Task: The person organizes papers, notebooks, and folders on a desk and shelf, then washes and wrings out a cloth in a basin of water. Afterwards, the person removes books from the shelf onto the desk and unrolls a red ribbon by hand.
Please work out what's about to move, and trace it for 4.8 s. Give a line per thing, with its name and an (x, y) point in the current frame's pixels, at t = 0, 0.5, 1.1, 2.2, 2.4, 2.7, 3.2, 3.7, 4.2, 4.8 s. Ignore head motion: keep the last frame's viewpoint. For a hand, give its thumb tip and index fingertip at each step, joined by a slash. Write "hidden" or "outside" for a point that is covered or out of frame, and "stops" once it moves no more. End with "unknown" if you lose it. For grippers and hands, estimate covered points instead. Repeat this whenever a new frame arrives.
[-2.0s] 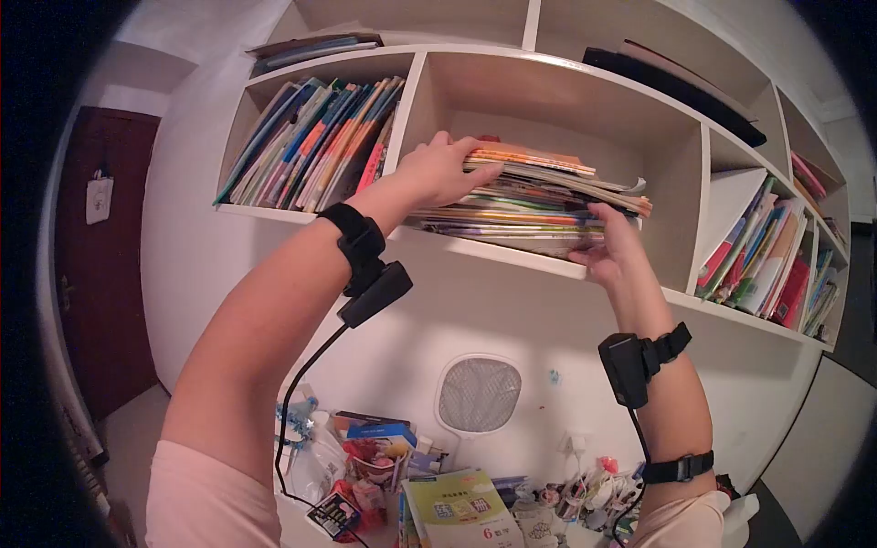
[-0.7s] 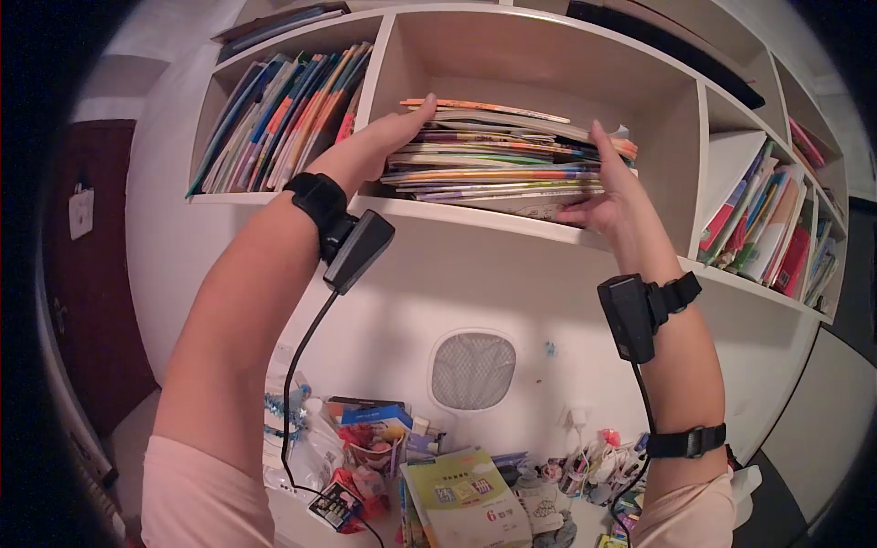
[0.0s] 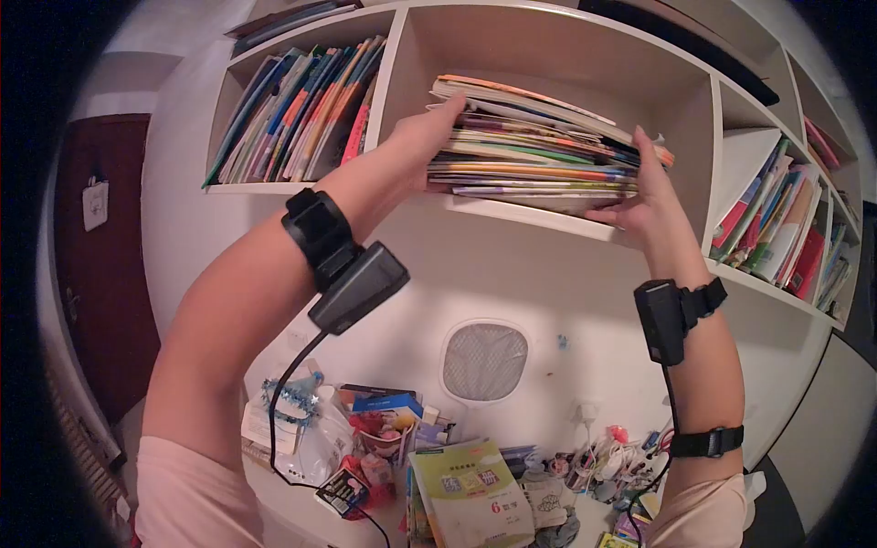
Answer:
stack of notebooks and folders with orange top cover: (539, 148) (556, 151) (559, 154) (563, 158) (563, 158) (573, 157) (578, 155) (592, 155) (596, 147) (577, 155)
left hand: (467, 88)/(473, 117) (435, 65)/(441, 125) (461, 52)/(479, 99) (504, 68)/(513, 112) (508, 71)/(521, 114) (516, 72)/(523, 114) (503, 89)/(510, 123) (528, 88)/(551, 120) (536, 53)/(551, 112) (465, 71)/(513, 104)
right hand: (637, 120)/(610, 144) (670, 142)/(636, 155) (675, 145)/(639, 156) (687, 152)/(638, 159) (680, 149)/(635, 157) (683, 148)/(638, 157) (683, 146)/(635, 158) (691, 149)/(644, 155) (698, 144)/(650, 148) (701, 136)/(671, 131)

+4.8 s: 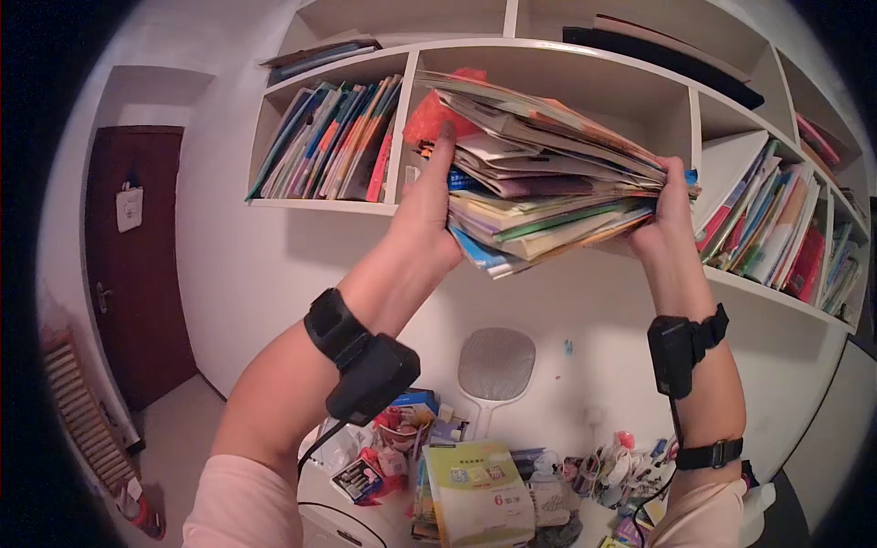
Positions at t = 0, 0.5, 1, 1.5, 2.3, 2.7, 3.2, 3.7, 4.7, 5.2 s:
stack of notebooks and folders with orange top cover: (548, 175) (484, 264) (442, 445) (476, 453) stops
left hand: (446, 124)/(490, 141) (319, 191)/(382, 180) (324, 438)/(346, 405) (418, 452)/(413, 435) (406, 446)/(394, 438) (378, 471)/(368, 459) (395, 520)/(394, 509) (372, 518)/(373, 506) unknown
right hand: (657, 148)/(633, 147) (684, 205)/(638, 183) (598, 418)/(583, 408) (553, 449)/(545, 442) (542, 482)/(548, 485) outside outside outside unknown

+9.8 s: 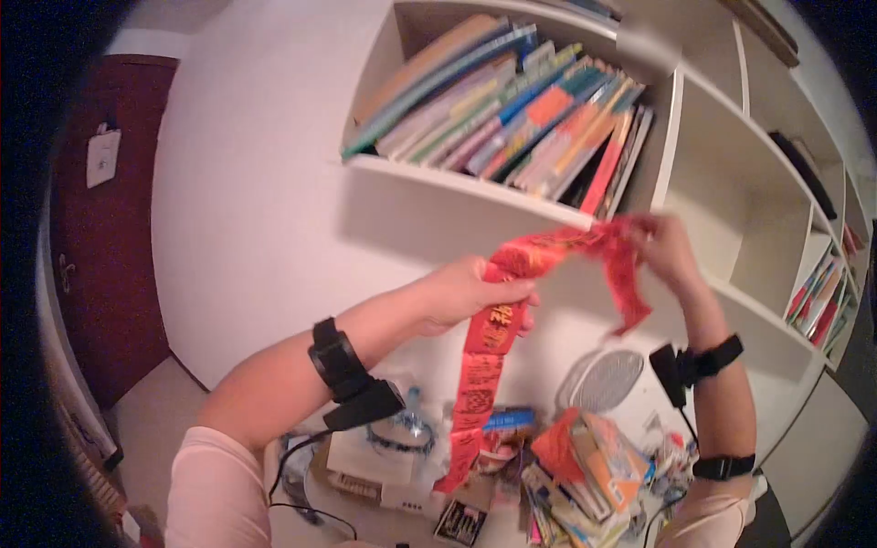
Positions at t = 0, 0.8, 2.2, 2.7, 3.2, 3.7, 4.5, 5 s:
red ribbon with writing: (528, 260) (436, 137) (464, 225) (479, 200) (477, 197) (417, 149) (367, 164) (369, 173)
left hand: (531, 281)/(533, 300) (503, 75)/(465, 94) (448, 113)/(422, 135) (515, 152)/(513, 168) (502, 151)/(508, 160) (441, 81)/(448, 88) (384, 67)/(396, 81) (335, 66)/(390, 97)
right hand: (627, 227)/(626, 226) (506, 129)/(486, 129) (470, 177)/(462, 164) (514, 104)/(498, 89) (507, 85)/(480, 88) (437, 159)/(417, 165) (381, 222)/(376, 199) (393, 244)/(396, 198)

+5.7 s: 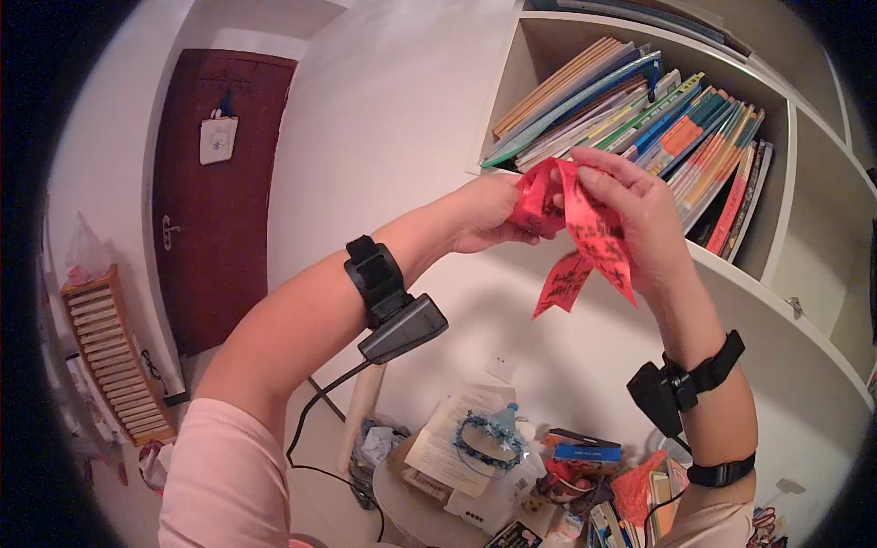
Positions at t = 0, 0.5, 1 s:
red ribbon with writing: (573, 212) (580, 209) (526, 184)
left hand: (546, 189)/(565, 196) (567, 186)/(579, 215) (540, 167)/(554, 169)
right hand: (588, 173)/(571, 152) (616, 173)/(590, 166) (576, 194)/(567, 188)

